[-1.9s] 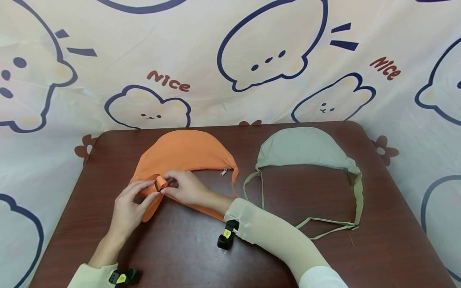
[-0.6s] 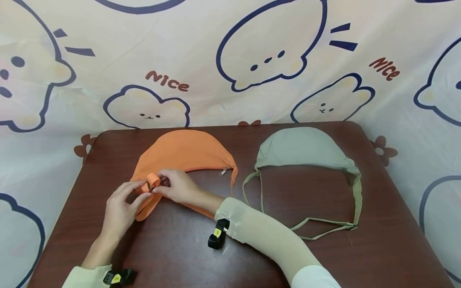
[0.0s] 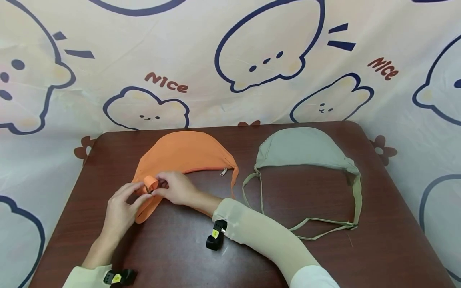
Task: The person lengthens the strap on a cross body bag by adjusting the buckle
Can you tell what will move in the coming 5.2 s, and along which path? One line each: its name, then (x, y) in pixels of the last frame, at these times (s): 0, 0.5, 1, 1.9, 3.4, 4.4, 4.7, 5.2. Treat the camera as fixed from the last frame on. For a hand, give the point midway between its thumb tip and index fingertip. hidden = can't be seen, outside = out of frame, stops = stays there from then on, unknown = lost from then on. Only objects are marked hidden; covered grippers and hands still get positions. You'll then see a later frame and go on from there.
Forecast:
left hand: (142, 191) (143, 190) (142, 191) (142, 193) (138, 192) (124, 181) (130, 188) (130, 189)
right hand: (147, 189) (147, 188) (155, 191) (170, 194) (188, 196) (182, 212) (182, 214) (182, 220)

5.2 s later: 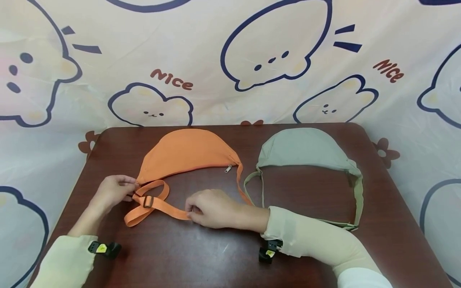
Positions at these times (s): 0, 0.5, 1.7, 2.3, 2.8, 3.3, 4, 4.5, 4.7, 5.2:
orange crossbody bag: (189, 152) (185, 151) (176, 148) stops
left hand: (132, 185) (127, 175) (117, 159) (118, 162) (119, 163) (117, 161) (150, 147) (201, 154) (224, 161) (281, 185)
right hand: (184, 216) (187, 228) (192, 259) (165, 246) (169, 244) (167, 245) (226, 202) (275, 193) (295, 196) (332, 206)

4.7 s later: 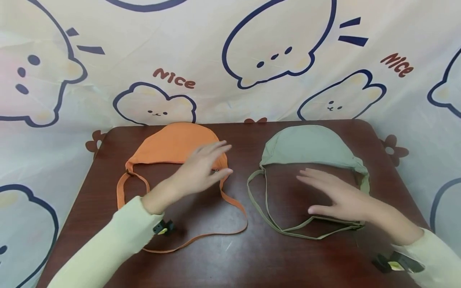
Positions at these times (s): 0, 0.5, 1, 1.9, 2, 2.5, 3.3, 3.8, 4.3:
left hand: (227, 159) (284, 184) (333, 210) (337, 227) (336, 225) (336, 210) (339, 185) (348, 190) (350, 180)
right hand: (298, 194) (336, 205) (354, 217) (360, 228) (360, 227) (363, 214) (362, 184) (361, 179) (364, 178)

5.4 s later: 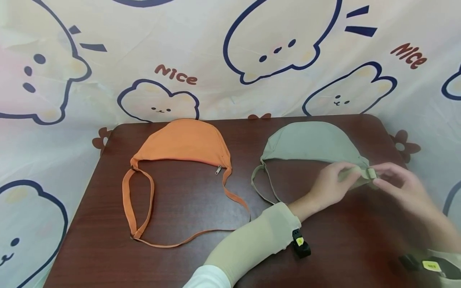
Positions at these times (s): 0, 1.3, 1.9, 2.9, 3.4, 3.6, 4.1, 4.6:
left hand: (355, 170) (357, 178) (358, 178) (359, 178) (354, 179) (354, 180) (359, 179) (352, 180)

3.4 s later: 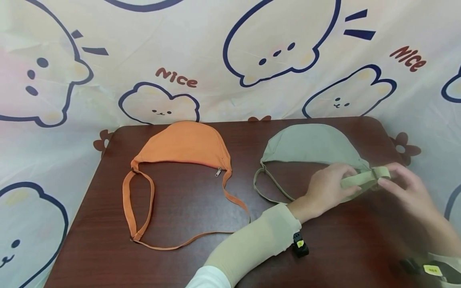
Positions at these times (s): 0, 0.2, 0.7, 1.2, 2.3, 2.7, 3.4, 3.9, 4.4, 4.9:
right hand: (372, 177) (372, 178) (365, 180) (369, 175) (369, 177) (364, 179) (365, 179) (360, 180) (360, 181) (366, 180)

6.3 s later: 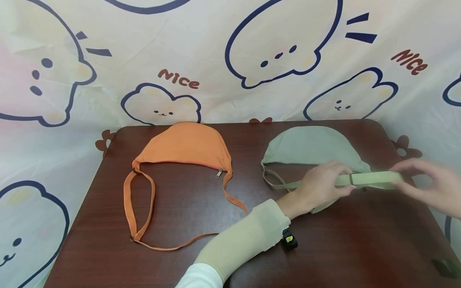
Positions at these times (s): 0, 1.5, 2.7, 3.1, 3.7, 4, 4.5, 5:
left hand: (348, 181) (340, 180) (340, 181) (339, 178) (335, 178) (335, 178) (331, 176) (326, 175)
right hand: (386, 178) (381, 167) (358, 185) (369, 184) (376, 185) (377, 187) (381, 189) (382, 189)

